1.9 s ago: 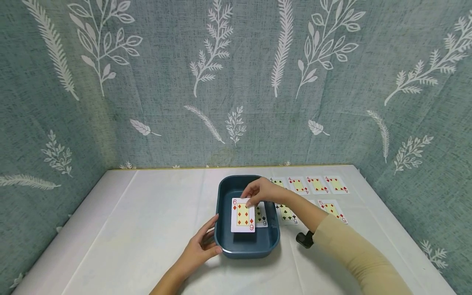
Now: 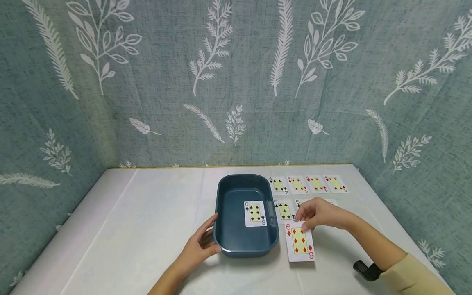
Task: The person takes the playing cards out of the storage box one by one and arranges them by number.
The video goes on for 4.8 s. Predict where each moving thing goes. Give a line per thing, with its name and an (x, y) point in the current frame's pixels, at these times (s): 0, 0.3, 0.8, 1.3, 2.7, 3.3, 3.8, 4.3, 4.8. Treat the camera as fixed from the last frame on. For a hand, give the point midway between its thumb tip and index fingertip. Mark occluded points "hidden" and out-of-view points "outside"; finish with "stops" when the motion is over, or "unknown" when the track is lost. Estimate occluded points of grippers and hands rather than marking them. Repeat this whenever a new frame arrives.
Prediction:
right hand: (292, 226) (290, 231) (287, 233) (285, 232) (278, 209) (262, 198) (248, 197) (243, 199) (244, 205)

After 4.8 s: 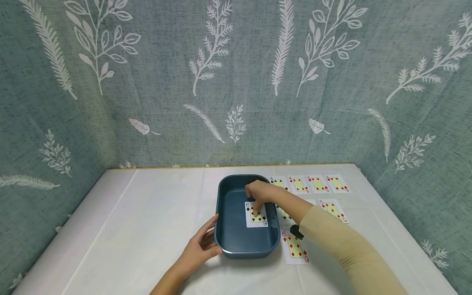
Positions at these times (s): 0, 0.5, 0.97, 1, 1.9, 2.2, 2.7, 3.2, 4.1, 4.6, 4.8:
six of spades playing card: (256, 214) (250, 217) (246, 218) (246, 218) (244, 205) (250, 201) (265, 199) (281, 208) (310, 224) (321, 236) (323, 239)
right hand: (245, 206) (241, 210) (237, 211) (237, 211) (236, 195) (241, 189) (257, 187) (272, 195) (299, 210) (311, 221) (312, 224)

